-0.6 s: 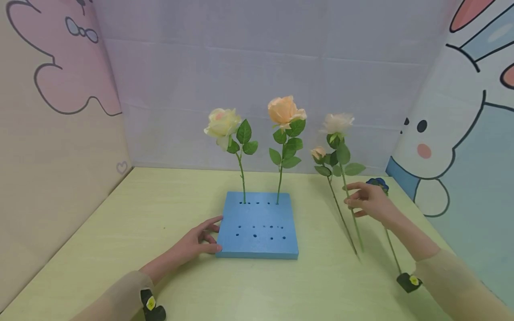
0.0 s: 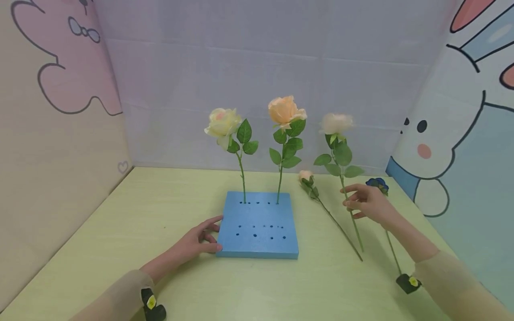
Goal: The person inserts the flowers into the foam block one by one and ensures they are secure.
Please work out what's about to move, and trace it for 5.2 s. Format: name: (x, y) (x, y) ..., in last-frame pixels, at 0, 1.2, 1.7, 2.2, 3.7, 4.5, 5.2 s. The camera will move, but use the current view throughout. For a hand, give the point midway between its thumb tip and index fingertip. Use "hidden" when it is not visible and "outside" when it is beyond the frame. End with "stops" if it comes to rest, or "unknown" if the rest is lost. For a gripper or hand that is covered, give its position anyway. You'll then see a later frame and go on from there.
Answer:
large pale pink rose: (340, 167) (344, 151) (341, 143) (313, 142) (255, 151) (242, 155) (238, 156)
right hand: (341, 197) (337, 184) (330, 177) (301, 179) (245, 185) (235, 188) (232, 191)

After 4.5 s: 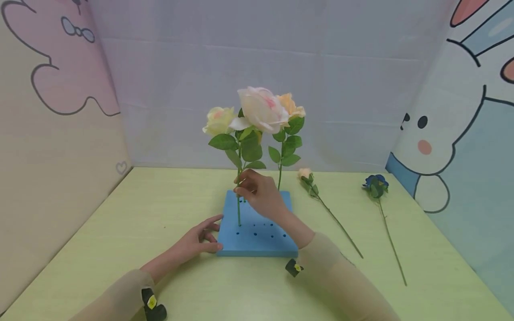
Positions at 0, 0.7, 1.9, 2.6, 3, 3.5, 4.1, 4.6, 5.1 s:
right hand: (234, 188) (231, 190) (234, 196) (233, 197) (232, 194) (234, 193) (242, 190) (261, 186) (286, 182)

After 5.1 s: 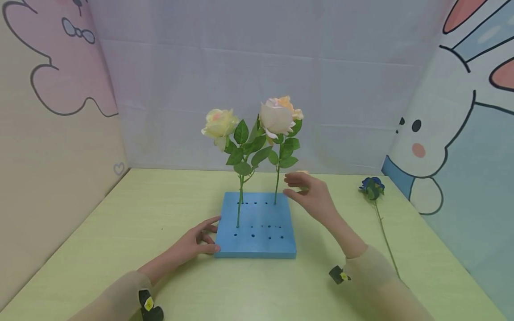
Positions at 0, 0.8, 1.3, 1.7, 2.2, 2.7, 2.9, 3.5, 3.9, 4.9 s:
small peach rose with dark stem: (304, 173) (304, 173) (304, 173) (304, 173) (304, 173) (324, 210) (324, 211) (325, 211) (325, 212) (325, 175)
right hand: (283, 184) (307, 187) (315, 195) (319, 205) (322, 213) (326, 220) (326, 221) (326, 218) (330, 221) (322, 199)

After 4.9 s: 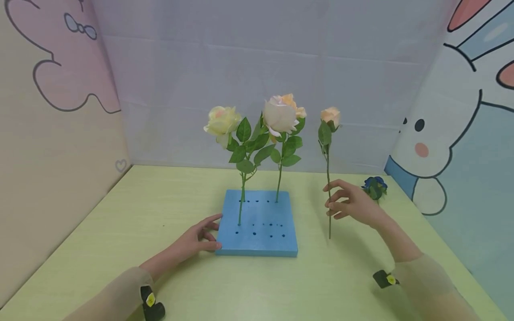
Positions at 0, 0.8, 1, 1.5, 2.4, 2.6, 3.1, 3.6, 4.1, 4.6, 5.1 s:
small peach rose with dark stem: (328, 174) (303, 163) (297, 159) (284, 155) (278, 160) (277, 161) (274, 161) (270, 162) (267, 162) stops
right hand: (325, 199) (300, 196) (294, 194) (279, 193) (268, 195) (268, 195) (266, 196) (264, 197) (262, 198) stops

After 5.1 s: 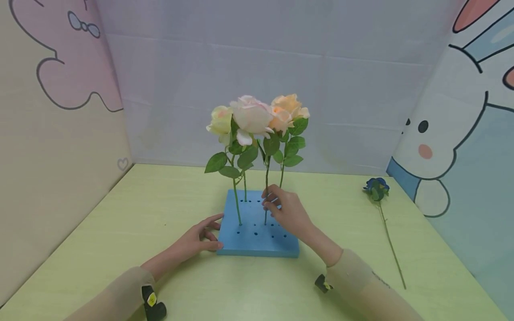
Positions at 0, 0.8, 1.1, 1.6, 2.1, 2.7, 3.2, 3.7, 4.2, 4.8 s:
right hand: (263, 202) (262, 205) (262, 207) (262, 210) (262, 211) (262, 211) (262, 204) (269, 202) (287, 198) (309, 200)

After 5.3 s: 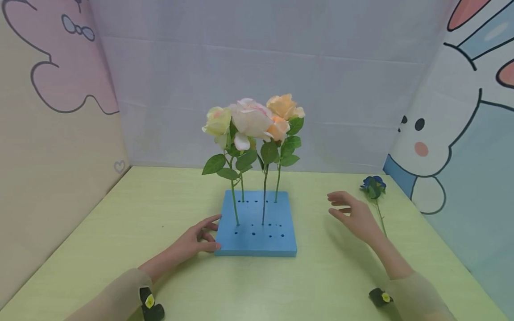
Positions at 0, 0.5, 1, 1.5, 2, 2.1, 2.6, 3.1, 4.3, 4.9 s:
dark blue rose: (382, 221) (382, 221) (382, 221) (382, 221) (383, 223) (383, 223) (382, 222) (377, 222) (359, 216) (350, 202)
right hand: (328, 202) (350, 206) (365, 209) (376, 214) (379, 222) (378, 223) (378, 223) (377, 225) (359, 225) (348, 215)

